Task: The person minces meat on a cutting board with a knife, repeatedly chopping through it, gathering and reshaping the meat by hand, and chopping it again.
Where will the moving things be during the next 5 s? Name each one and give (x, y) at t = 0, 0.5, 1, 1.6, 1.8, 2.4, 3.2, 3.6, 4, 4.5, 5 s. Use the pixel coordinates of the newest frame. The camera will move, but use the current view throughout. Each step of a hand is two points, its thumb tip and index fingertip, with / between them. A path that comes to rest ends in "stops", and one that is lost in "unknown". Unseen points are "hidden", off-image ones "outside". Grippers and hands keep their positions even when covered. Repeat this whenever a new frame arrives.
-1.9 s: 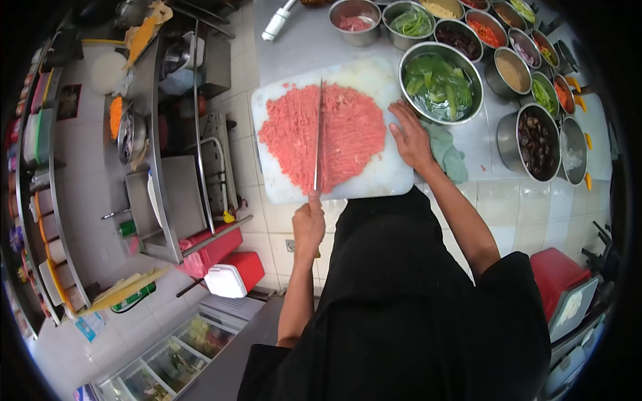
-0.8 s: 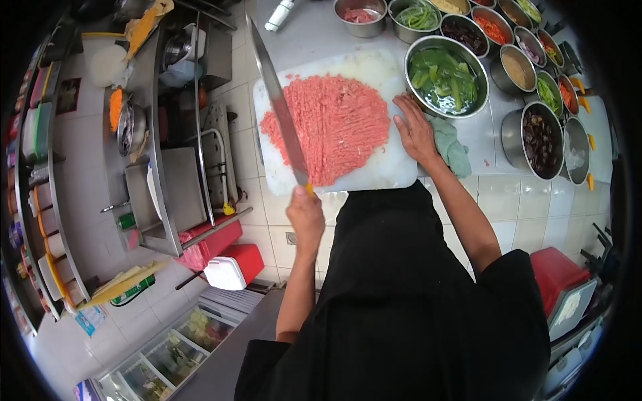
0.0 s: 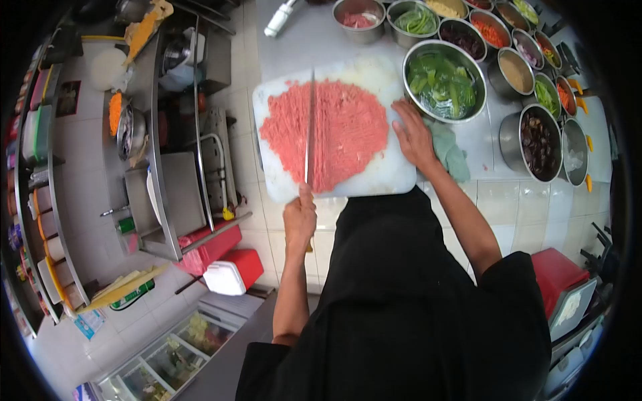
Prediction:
long knife with yellow handle: (308, 154) (305, 158) (298, 153) (334, 155) (324, 155) (316, 149) (324, 155) (331, 159) (332, 153) (342, 157) (343, 161)
left hand: (303, 184)/(313, 211) (310, 190)/(316, 206) (296, 192)/(312, 216) (326, 186)/(332, 210) (326, 189)/(337, 206) (320, 189)/(335, 207) (319, 182)/(330, 211) (326, 189)/(337, 212) (339, 190)/(340, 202) (335, 192)/(344, 215) (341, 190)/(342, 211)

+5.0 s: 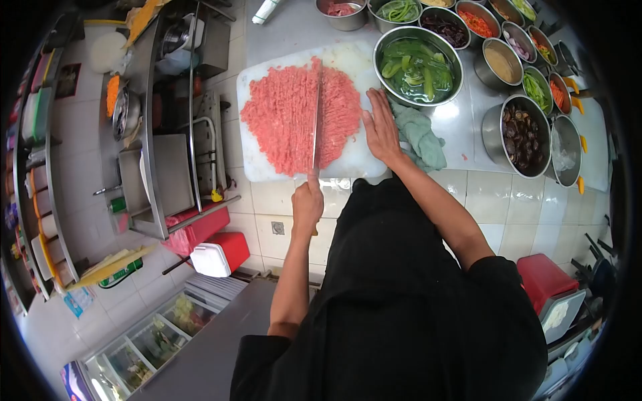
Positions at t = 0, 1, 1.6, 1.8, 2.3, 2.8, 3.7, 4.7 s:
long knife with yellow handle: (316, 143) (329, 139) (333, 141) (319, 136) (337, 140) (344, 151) (343, 152) (347, 149)
left hand: (312, 171)/(314, 193) (321, 168)/(324, 189) (325, 173)/(329, 198) (318, 183)/(333, 194) (327, 177)/(335, 202) (333, 185)/(336, 209) (337, 191)/(341, 208) (337, 184)/(339, 205)

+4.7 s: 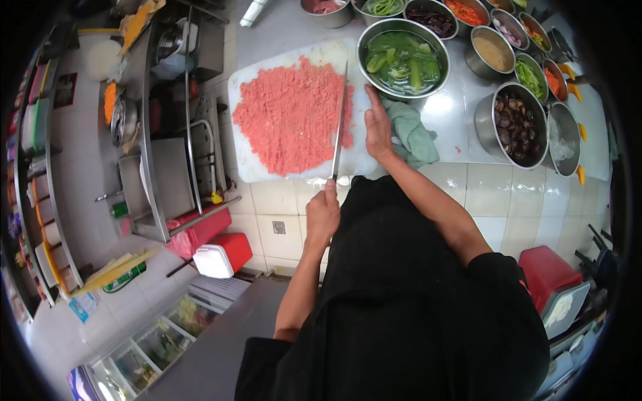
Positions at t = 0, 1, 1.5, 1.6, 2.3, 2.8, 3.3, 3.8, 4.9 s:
long knife with yellow handle: (337, 146) (320, 141) (323, 143) (319, 139) (300, 134) (313, 139) (301, 139) (299, 138) (309, 142)
left hand: (327, 181)/(332, 202) (313, 179)/(323, 203) (315, 174)/(322, 195) (310, 177)/(321, 201) (298, 171)/(317, 194) (306, 169)/(318, 199) (305, 176)/(316, 194) (293, 172)/(306, 198) (302, 172)/(313, 195)

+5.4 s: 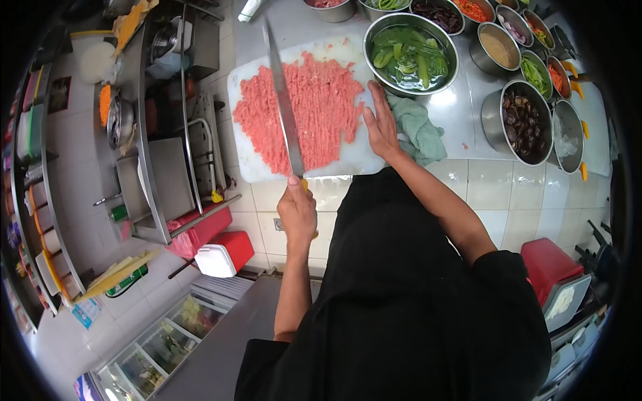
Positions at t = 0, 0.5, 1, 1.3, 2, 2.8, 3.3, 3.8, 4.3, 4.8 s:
long knife with yellow handle: (289, 134) (306, 140) (300, 141) (295, 142) (301, 143) (277, 138) (292, 145) (296, 147) (272, 140) (292, 144)
left hand: (291, 177)/(312, 198) (302, 166)/(313, 193) (305, 174)/(315, 195) (302, 174)/(315, 196) (298, 173)/(311, 200) (280, 178)/(303, 194) (289, 177)/(305, 204) (295, 177)/(306, 201) (275, 176)/(298, 193) (290, 174)/(304, 201)

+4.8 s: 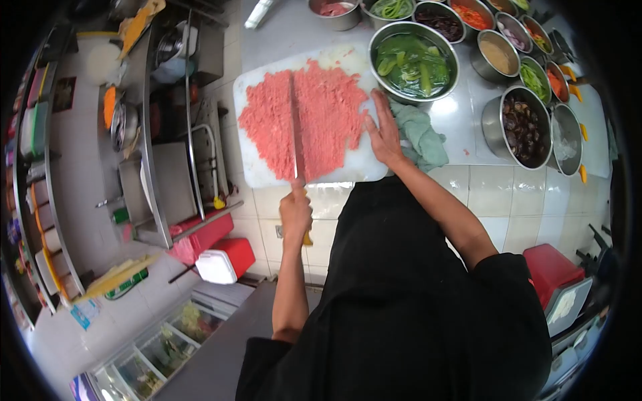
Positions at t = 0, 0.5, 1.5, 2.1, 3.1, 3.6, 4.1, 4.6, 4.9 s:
long knife with yellow handle: (297, 149) (264, 147) (328, 150) (298, 155) (290, 150) (256, 158) (253, 183) (263, 169) (266, 164)
left hand: (295, 179)/(308, 206) (279, 186)/(299, 201) (319, 182)/(326, 201) (295, 187)/(308, 206) (285, 176)/(297, 202) (250, 188)/(275, 206) (247, 206)/(264, 223) (251, 174)/(265, 196) (261, 178)/(273, 203)

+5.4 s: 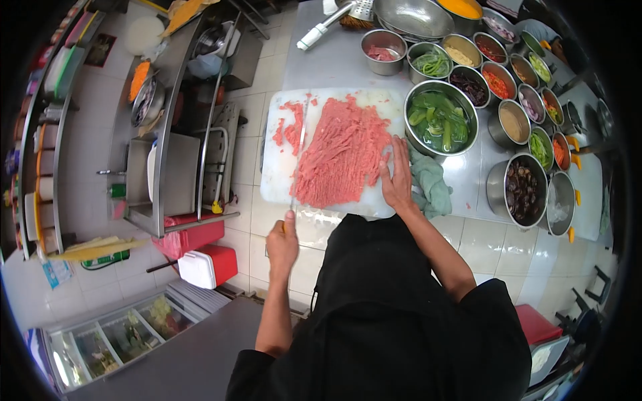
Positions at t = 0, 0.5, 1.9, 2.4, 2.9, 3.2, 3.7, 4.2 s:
long knife with yellow handle: (297, 172) (264, 173) (267, 147) (295, 150) (270, 163) (254, 173) (250, 179) (283, 173)
pink minced meat: (341, 151) (339, 151) (332, 158) (323, 160) (324, 153) (324, 149) (323, 136) (334, 132)
left hand: (290, 213)/(290, 234) (252, 188)/(266, 209) (258, 170)/(255, 188) (277, 172)/(271, 191) (257, 188)/(262, 210) (245, 197)/(256, 219) (245, 204)/(257, 225) (272, 202)/(276, 221)
right hand: (381, 163)/(395, 139) (365, 148)/(385, 128) (337, 101)/(345, 93) (328, 122)/(331, 100) (324, 210)/(297, 182) (304, 198)/(287, 183) (290, 162)/(286, 153) (327, 110)/(337, 96)

